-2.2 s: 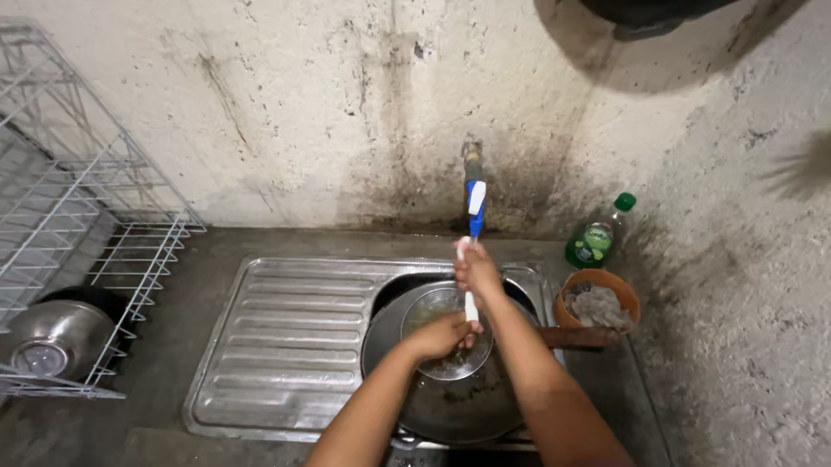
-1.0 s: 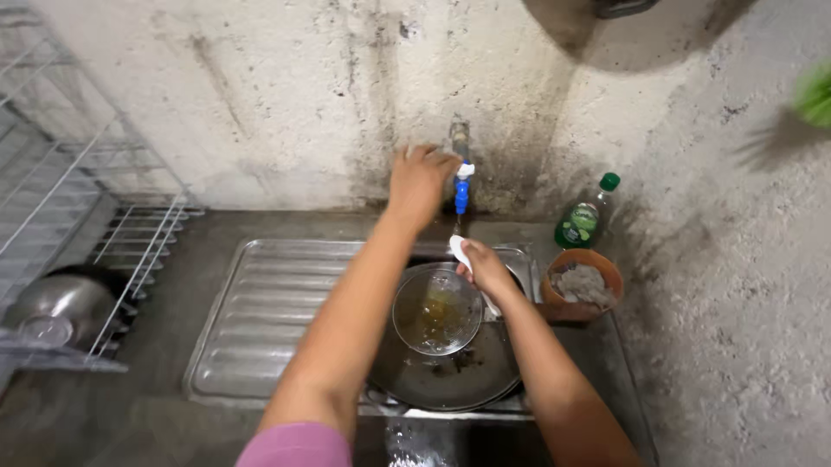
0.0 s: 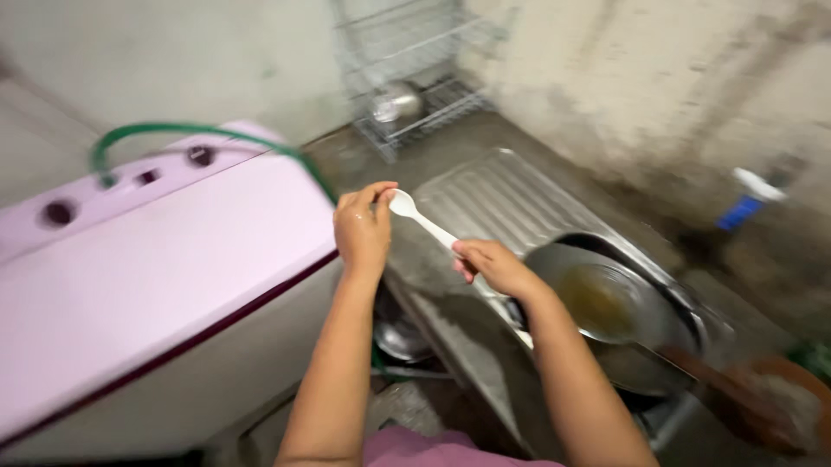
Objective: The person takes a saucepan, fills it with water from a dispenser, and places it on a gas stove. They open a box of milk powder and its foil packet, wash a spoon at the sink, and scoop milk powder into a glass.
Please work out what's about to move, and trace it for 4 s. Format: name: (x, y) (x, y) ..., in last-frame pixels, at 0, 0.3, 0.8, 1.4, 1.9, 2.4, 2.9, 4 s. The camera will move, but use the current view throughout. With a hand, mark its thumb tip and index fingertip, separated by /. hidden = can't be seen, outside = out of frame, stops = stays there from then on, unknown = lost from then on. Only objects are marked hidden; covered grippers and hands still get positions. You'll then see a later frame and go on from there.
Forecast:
white plastic spoon: (426, 223) (280, 281) outside outside hidden hidden hidden hidden
left hand: (393, 190)/(392, 186) (228, 259)/(229, 255) outside outside unknown
right hand: (460, 247)/(463, 268) (357, 272)/(356, 263) outside outside unknown

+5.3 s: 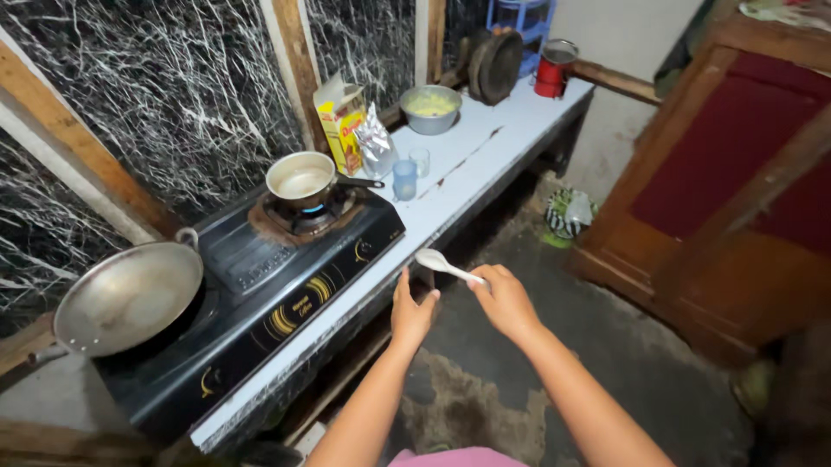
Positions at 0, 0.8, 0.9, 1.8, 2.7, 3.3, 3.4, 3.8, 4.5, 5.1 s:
white plastic spoon: (449, 267) (474, 172) (478, 159) (409, 115) (368, 137) (379, 120) (376, 116) (373, 102) (374, 102) (361, 97)
silver foil milk powder packet: (375, 144) (375, 144) (375, 144) (375, 144) (378, 148) (389, 141) stops
left hand: (437, 292)/(402, 266) (445, 204)/(441, 199) (450, 188)/(445, 185) (389, 152)/(384, 153) (382, 153)/(376, 156) (384, 142)/(364, 146) (389, 141)/(368, 146) (377, 146)/(362, 155) (374, 139)/(365, 161) (374, 128)/(357, 143)
right hand: (474, 281)/(476, 277) (489, 180)/(482, 176) (492, 163)/(486, 160) (414, 117)/(410, 120) (376, 132)/(373, 131) (386, 114)/(381, 115) (384, 111)/(379, 112) (380, 96)/(376, 95) (379, 97)/(376, 95) (369, 89)/(364, 88)

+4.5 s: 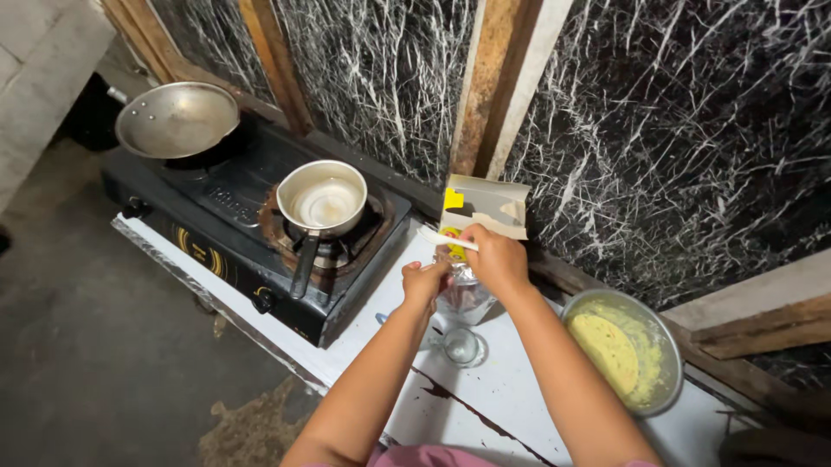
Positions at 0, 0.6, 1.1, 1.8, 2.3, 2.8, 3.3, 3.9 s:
white plastic spoon: (451, 240) (460, 218) (534, 280) (474, 255) (471, 259) (475, 232) (494, 271) (481, 303)
left hand: (447, 264)/(419, 263) (445, 257)/(406, 242) (428, 248)/(400, 238) (430, 263)/(406, 249) (465, 299)/(460, 294) (458, 284)/(457, 283) (463, 313)/(459, 309) (449, 326)/(446, 319)
right hand: (466, 245)/(467, 239) (484, 225)/(482, 218) (528, 294)/(534, 296) (482, 267)/(486, 263) (479, 272)/(487, 271) (490, 246)/(492, 243) (513, 290)/(505, 276) (500, 313)/(499, 300)

